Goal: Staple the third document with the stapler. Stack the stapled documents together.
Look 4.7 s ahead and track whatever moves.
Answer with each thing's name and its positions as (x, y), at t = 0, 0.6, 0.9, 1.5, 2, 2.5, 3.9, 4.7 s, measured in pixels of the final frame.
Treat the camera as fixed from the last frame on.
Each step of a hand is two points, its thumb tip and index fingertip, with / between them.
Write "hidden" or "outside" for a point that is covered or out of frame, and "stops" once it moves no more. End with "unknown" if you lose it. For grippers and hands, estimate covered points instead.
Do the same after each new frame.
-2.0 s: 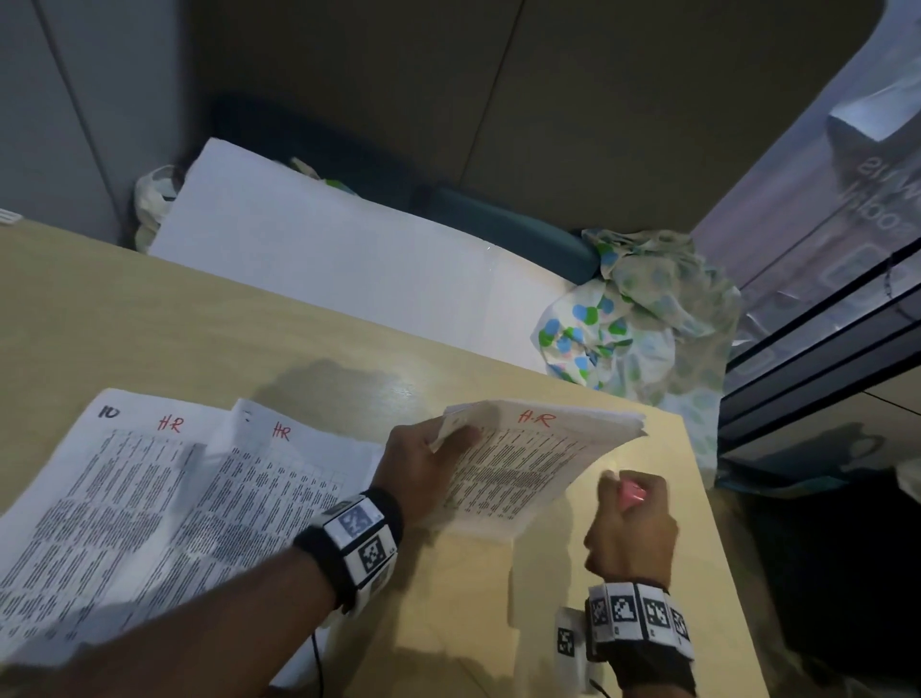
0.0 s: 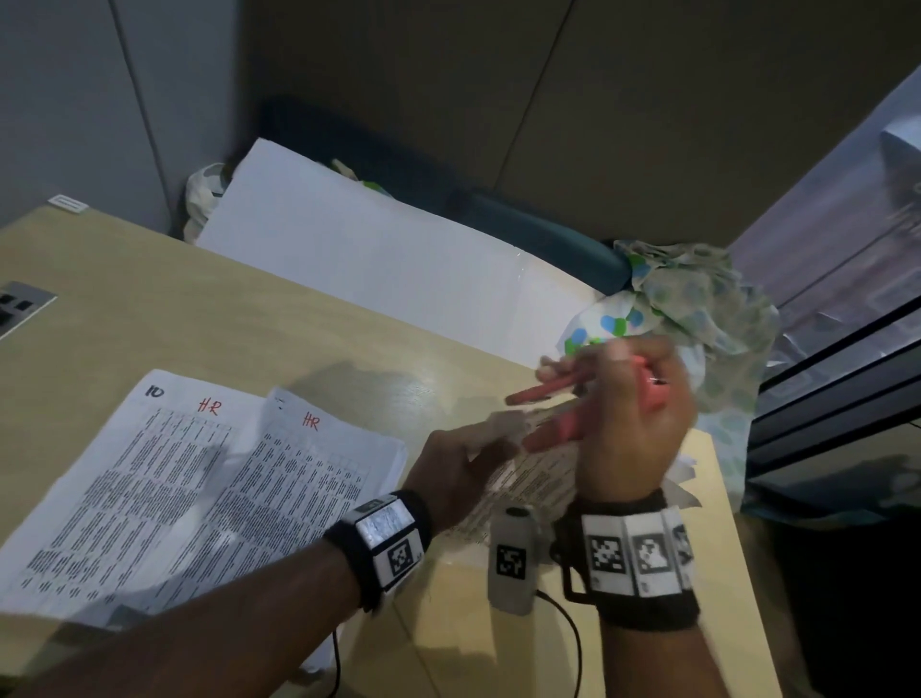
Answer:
red stapler: (590, 400) (541, 556) (508, 543) hidden hidden hidden (507, 570) (507, 570)
printed document with large red HR mark: (532, 482) (482, 458) (473, 464) (387, 417) (440, 520) (455, 509) (400, 422) (411, 414)
printed document with small red HR mark: (288, 496) (288, 496) (288, 496) (288, 496) (270, 522) (228, 483) (313, 537) (326, 535)
printed document marked 10 and HR: (129, 496) (129, 496) (129, 496) (129, 496) (129, 496) (129, 496) (168, 505) (144, 416)
left hand: (517, 438)/(521, 441) (446, 389)/(450, 368) (434, 386)/(435, 364) (328, 311)/(310, 291) (261, 502)/(210, 483) (209, 454)/(195, 461) (133, 472)/(100, 461) (120, 383)/(98, 386)
right hand: (615, 339)/(601, 354) (519, 560)/(533, 549) (499, 552)/(502, 553) (447, 412)/(454, 419) (484, 507)/(496, 506) (494, 503)/(505, 493) (401, 500)/(419, 480) (404, 498)/(426, 477)

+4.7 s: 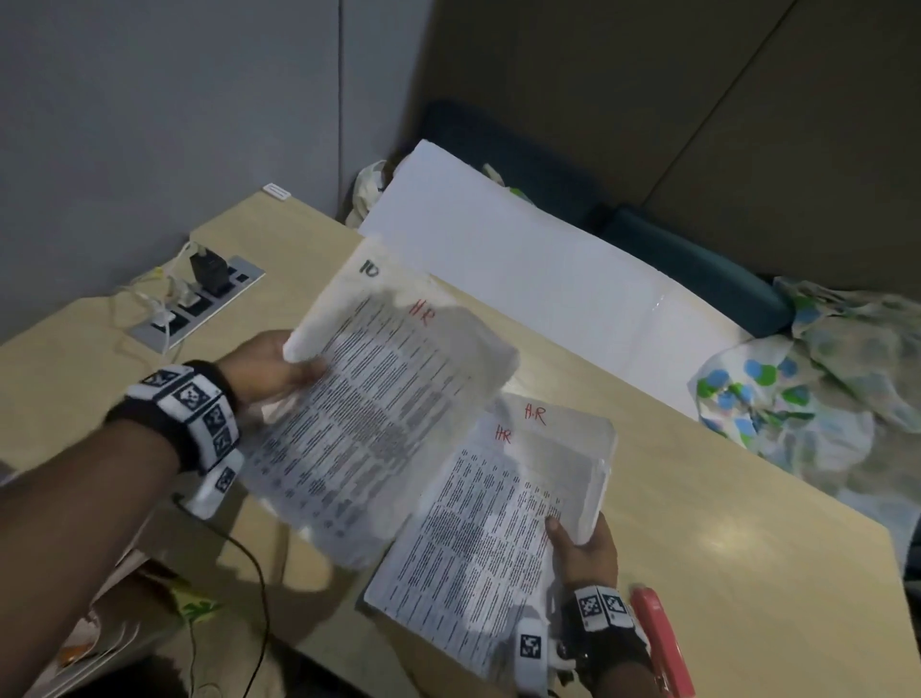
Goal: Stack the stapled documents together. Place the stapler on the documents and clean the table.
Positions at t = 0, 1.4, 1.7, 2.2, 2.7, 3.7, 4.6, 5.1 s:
red stapler: (662, 642) (662, 642) (662, 642) (662, 642) (643, 605) (284, 439) stops
printed document with large red HR mark: (561, 439) (470, 364) (431, 347) (356, 358) (367, 359) hidden hidden hidden
printed document marked 10 and HR: (374, 410) (395, 488) (358, 454) (281, 452) (286, 453) (259, 433) stops
left hand: (339, 369)/(320, 368) (351, 417)/(358, 408) (299, 443)/(298, 412) (206, 436)/(199, 419) (217, 434)/(206, 417) (270, 460)/(284, 453) (240, 668)/(266, 654) (233, 695)/(259, 666)
right hand: (546, 524)/(568, 507) (456, 455)/(472, 459) (430, 424)/(435, 437) (343, 464)/(362, 450) (616, 614)/(651, 624) (266, 461)/(286, 430) (572, 515)/(587, 488) outside/(325, 662)

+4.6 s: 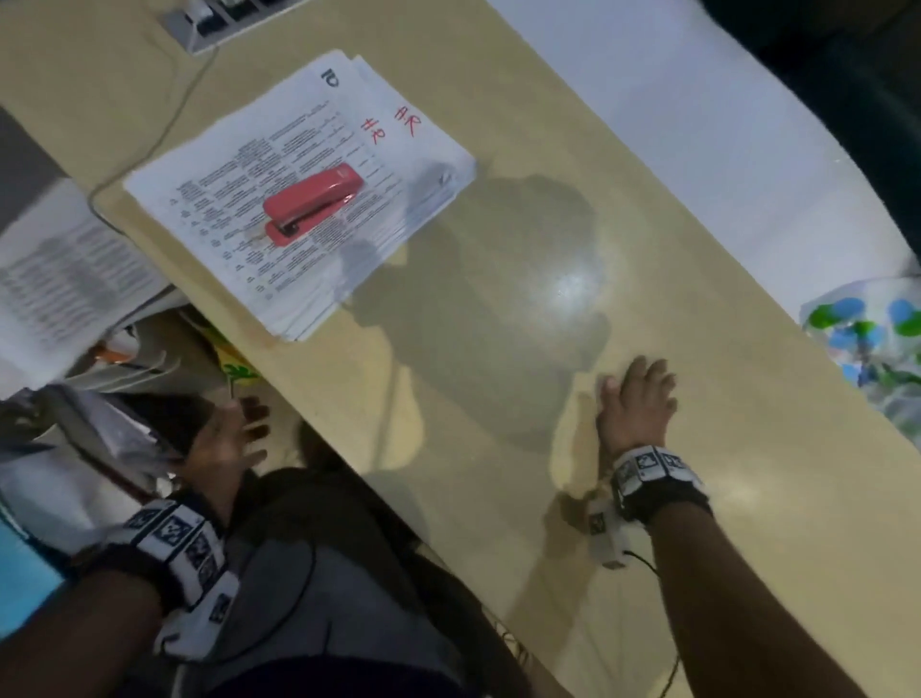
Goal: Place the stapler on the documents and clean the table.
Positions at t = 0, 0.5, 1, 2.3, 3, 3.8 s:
left hand: (232, 398)/(261, 398) (215, 412)/(254, 406) (315, 394)/(308, 389) (328, 348)/(336, 311) (303, 316)/(314, 277) (319, 342)/(337, 319)
right hand: (610, 383)/(639, 363) (312, 453)/(305, 412) (359, 490)/(342, 468) (430, 262)/(428, 237) (457, 340)/(473, 308) (327, 564)/(315, 527)

